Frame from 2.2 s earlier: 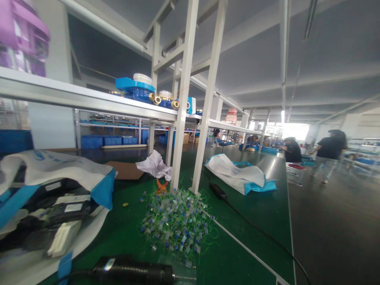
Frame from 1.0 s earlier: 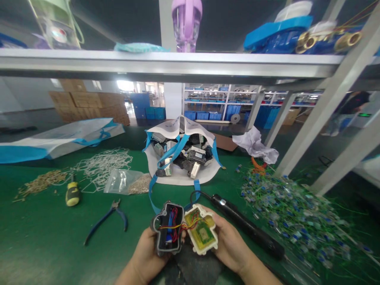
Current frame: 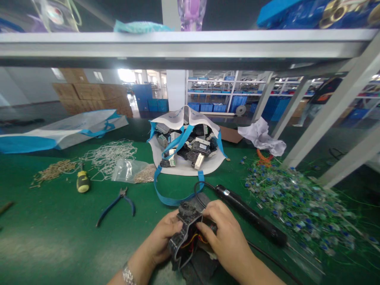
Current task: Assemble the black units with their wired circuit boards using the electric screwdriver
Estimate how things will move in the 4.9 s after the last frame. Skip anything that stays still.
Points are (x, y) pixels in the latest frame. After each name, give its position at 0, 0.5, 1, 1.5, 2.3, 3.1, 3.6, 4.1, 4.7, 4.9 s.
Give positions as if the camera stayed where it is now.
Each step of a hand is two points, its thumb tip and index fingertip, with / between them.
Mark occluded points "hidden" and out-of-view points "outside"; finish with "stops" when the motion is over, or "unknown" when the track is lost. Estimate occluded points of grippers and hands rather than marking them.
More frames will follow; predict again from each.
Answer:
black unit housing: (185, 234) (183, 234) (186, 233) (184, 224) (184, 218) (184, 219) (183, 216) (177, 211) (177, 204) (177, 204)
white cover with circuit board: (205, 239) (206, 241) (207, 242) (207, 242) (210, 221) (211, 222) (208, 224) (203, 219) (204, 213) (203, 213)
gray rubber gasket: (190, 224) (188, 224) (190, 223) (195, 209) (187, 238) (190, 238) (194, 261) (202, 252) (206, 226) (207, 231)
left hand: (187, 226)/(195, 214) (187, 222)/(194, 213) (188, 222)/(195, 214) (190, 215)/(190, 213) (188, 209)/(188, 213) (190, 209)/(191, 211) (187, 206)/(189, 210) (184, 205)/(185, 201) (201, 237)/(209, 234) (202, 237)/(206, 237)
right hand: (200, 222)/(201, 221) (203, 219)/(199, 219) (207, 216)/(201, 219) (207, 221)/(205, 227) (191, 260)/(194, 271) (204, 252)/(207, 268) outside (212, 256)/(213, 269) (216, 237)/(211, 245) (213, 238)/(210, 245)

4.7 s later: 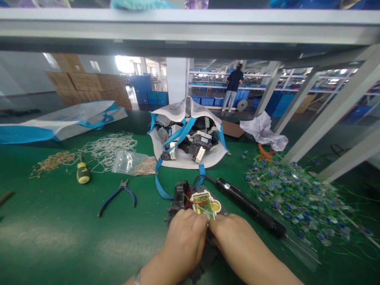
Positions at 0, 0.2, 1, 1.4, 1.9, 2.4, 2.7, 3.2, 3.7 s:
white cover with circuit board: (205, 205) (205, 205) (204, 205) (201, 209) (201, 213) (200, 217) (201, 217) (190, 189) (186, 183)
gray rubber gasket: (208, 218) (209, 222) (217, 212) (212, 219) (208, 210) (204, 202) (202, 198) (195, 213) (192, 211)
left hand: (203, 227)/(210, 225) (203, 227)/(208, 227) (197, 219)/(195, 225) (190, 216)/(188, 222) (188, 219)/(186, 225) (190, 222)/(185, 228) (188, 220)/(184, 225) (180, 195)/(177, 201) (178, 192)/(175, 197)

